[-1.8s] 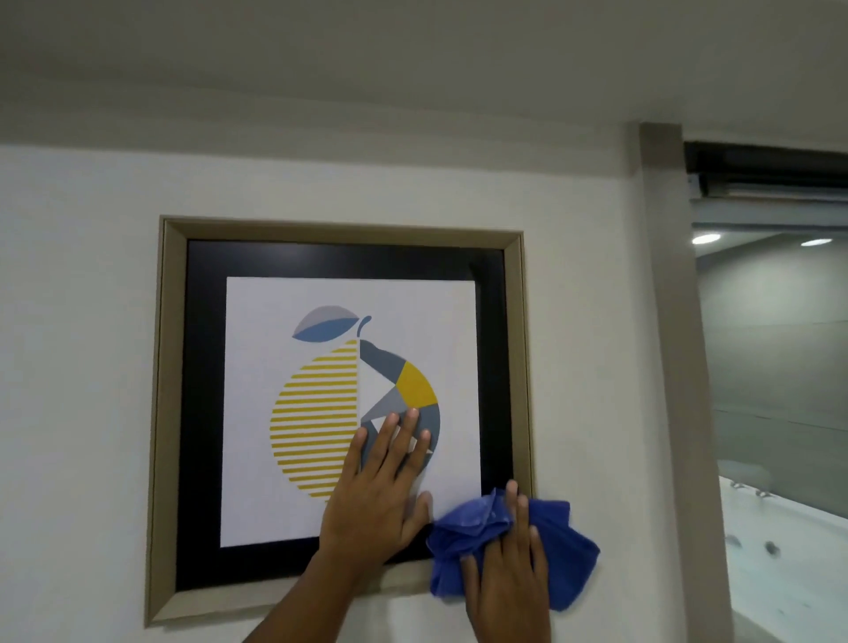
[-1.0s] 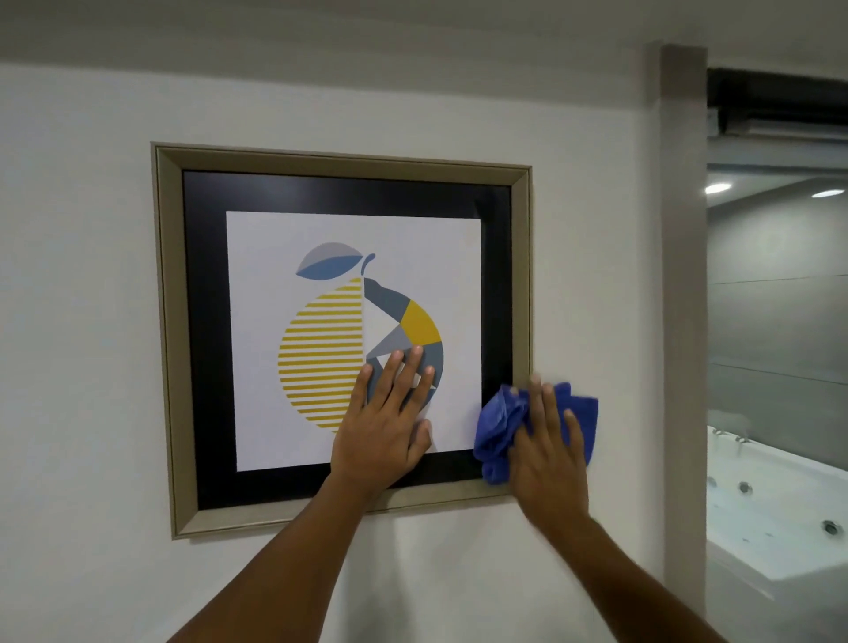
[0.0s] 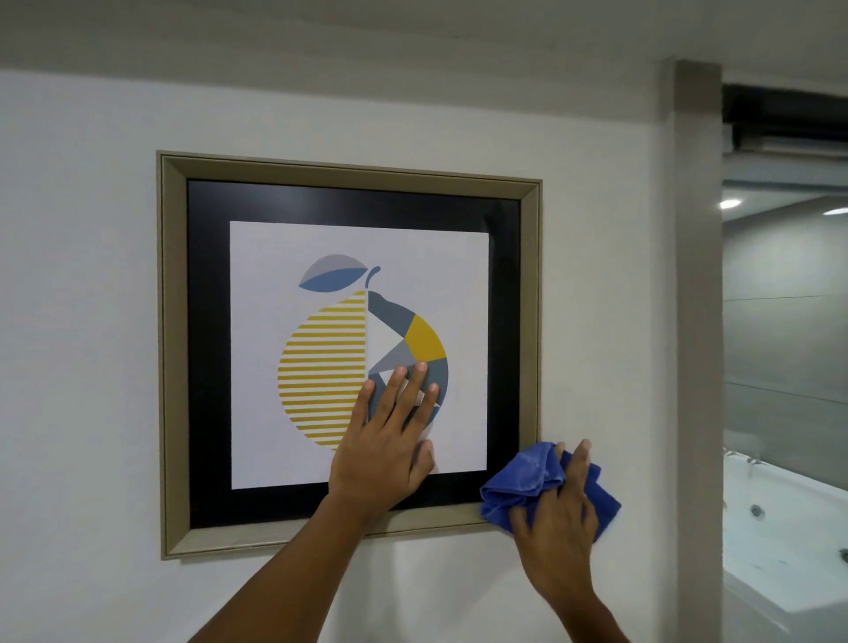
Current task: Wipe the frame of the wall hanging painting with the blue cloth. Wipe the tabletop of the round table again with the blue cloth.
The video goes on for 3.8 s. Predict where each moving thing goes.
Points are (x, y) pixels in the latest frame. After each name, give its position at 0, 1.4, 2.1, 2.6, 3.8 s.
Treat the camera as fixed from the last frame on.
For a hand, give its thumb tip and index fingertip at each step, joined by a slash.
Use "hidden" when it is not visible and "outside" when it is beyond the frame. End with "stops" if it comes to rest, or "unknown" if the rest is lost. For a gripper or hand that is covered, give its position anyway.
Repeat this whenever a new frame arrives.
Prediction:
blue cloth: (547, 492) (524, 412) (502, 407) (531, 520) outside
left hand: (423, 436)/(427, 380) (423, 438)/(426, 380) (425, 437)/(428, 381) (439, 445)/(429, 383) outside
right hand: (512, 498)/(549, 449) (466, 409)/(503, 361) (447, 416)/(492, 367) (479, 527)/(491, 516) outside

